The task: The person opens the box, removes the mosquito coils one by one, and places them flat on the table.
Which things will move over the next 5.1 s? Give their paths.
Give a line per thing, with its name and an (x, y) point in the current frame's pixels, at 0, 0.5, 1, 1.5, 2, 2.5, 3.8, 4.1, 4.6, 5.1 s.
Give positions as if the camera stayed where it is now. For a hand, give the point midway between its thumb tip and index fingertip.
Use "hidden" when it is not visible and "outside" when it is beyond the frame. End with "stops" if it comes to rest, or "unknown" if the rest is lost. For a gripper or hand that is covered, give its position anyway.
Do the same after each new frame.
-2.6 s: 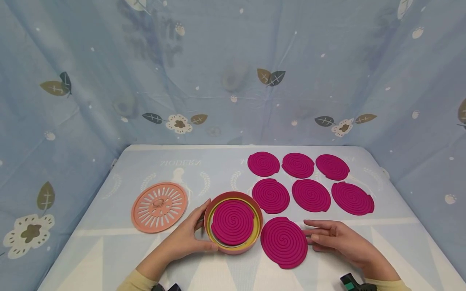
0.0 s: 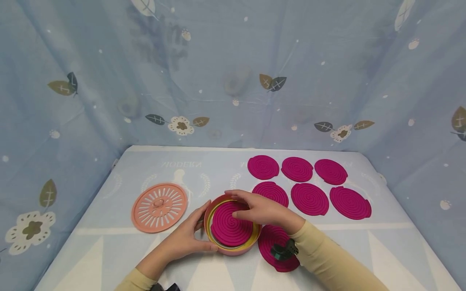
magenta spiral mosquito coil: (232, 224) (231, 227) (230, 227) (233, 227) (234, 227) (234, 227) (239, 220) (245, 218) (260, 216) (278, 215)
right hand: (226, 204) (225, 205) (227, 199) (236, 198) (242, 206) (245, 212) (252, 208) (259, 206) (274, 206) (294, 208)

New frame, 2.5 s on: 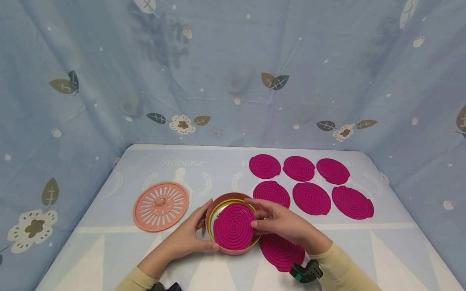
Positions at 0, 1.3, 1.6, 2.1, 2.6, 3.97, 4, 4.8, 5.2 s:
magenta spiral mosquito coil: (235, 226) (241, 219) (246, 218) (261, 215) (280, 214) (319, 229) (319, 229) (325, 235) (328, 237)
right hand: (246, 212) (253, 208) (260, 206) (276, 206) (296, 207) (335, 224) (336, 225) (343, 229) (344, 230)

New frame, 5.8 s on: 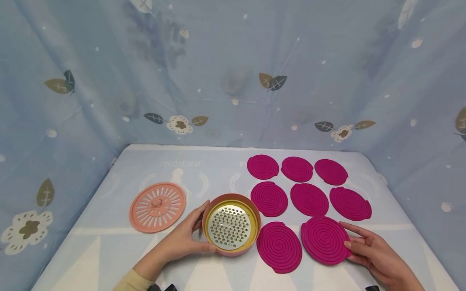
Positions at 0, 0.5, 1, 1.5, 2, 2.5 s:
right hand: (342, 233) (343, 234) (344, 236) (352, 233) (354, 228) (354, 225)

